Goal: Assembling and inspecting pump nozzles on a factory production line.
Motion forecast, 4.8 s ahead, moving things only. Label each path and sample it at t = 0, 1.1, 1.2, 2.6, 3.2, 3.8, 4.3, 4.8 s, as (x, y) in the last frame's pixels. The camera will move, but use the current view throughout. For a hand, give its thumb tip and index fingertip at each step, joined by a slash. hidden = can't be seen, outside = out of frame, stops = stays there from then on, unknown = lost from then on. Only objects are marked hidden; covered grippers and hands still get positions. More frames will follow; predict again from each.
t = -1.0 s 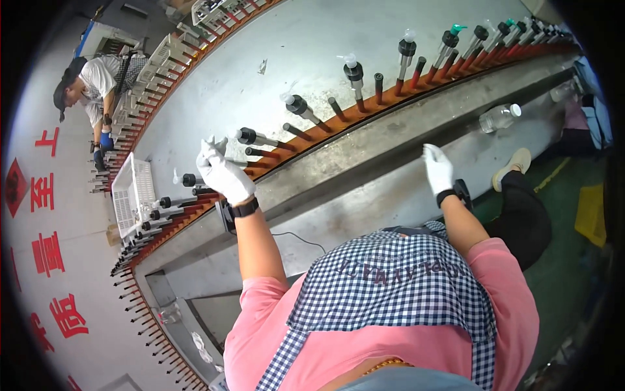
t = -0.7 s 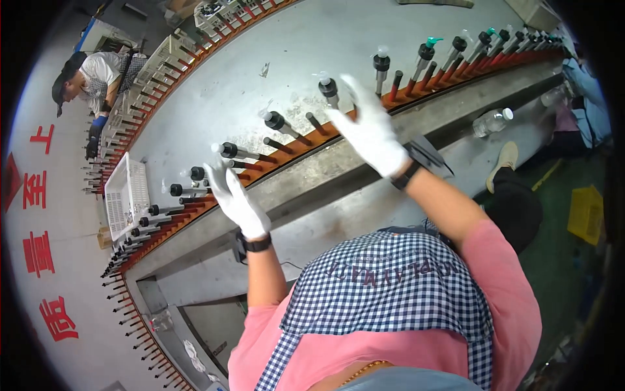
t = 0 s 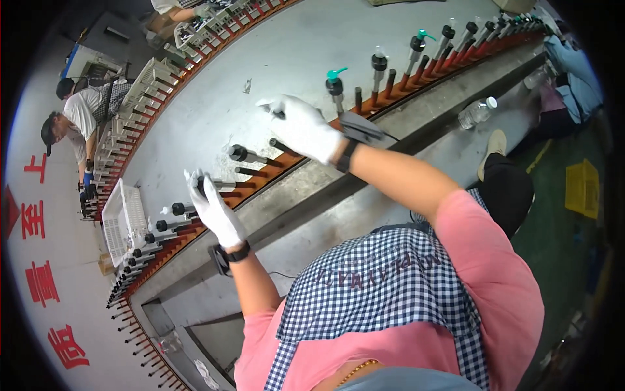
black pump with clear nozzle: (278, 111) (167, 237) (167, 237) hidden hidden hidden hidden hidden
black pump with clear nozzle: hidden (428, 52) (428, 52) (428, 52) (235, 169) (233, 174) stops
black pump with green nozzle: hidden hidden hidden (315, 102) (283, 123) (268, 143) stops
black pump with clear nozzle: hidden hidden hidden (329, 114) (329, 114) (329, 114) (308, 112) (295, 116)
black pump with clear nozzle: hidden hidden hidden (374, 91) (374, 91) (374, 91) (343, 85) (329, 93)
left hand: (205, 180)/(194, 172) (201, 219)/(195, 208) (205, 225)/(198, 212) (202, 195)/(196, 186) (234, 138)/(244, 132) (292, 167)/(279, 151) (290, 105)/(295, 106) (357, 116)/(346, 100)
right hand: (265, 118)/(263, 108) (305, 133)/(311, 113) (287, 127)/(292, 106) (262, 175)/(260, 162) (260, 116)/(259, 111) (346, 93)/(356, 70) (304, 87)/(299, 84) (375, 71)/(376, 63)

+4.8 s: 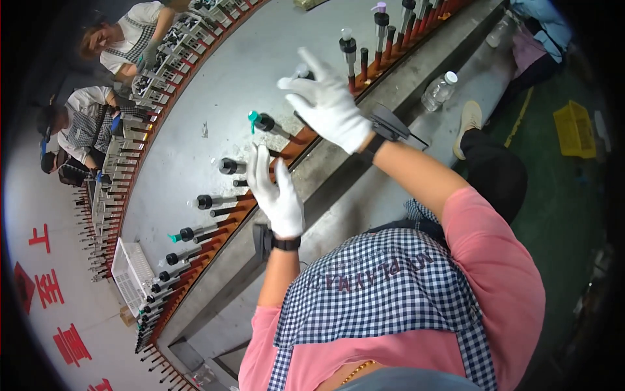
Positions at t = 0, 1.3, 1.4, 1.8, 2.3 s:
black pump with clear nozzle: (348, 45) (331, 35) (332, 36) (329, 48) (329, 48)
black pump with purple nozzle: (382, 19) (343, 28) (343, 31) (354, 27) (354, 27)
left hand: (280, 162)/(262, 149) (315, 63)/(311, 50) (312, 66)/(309, 52) (309, 111)/(307, 95) (343, 42)/(345, 33)
right hand: (289, 99)/(288, 88) (311, 46)/(309, 42) (311, 50)/(310, 46) (377, 58)/(372, 50) (347, 31)/(338, 29)

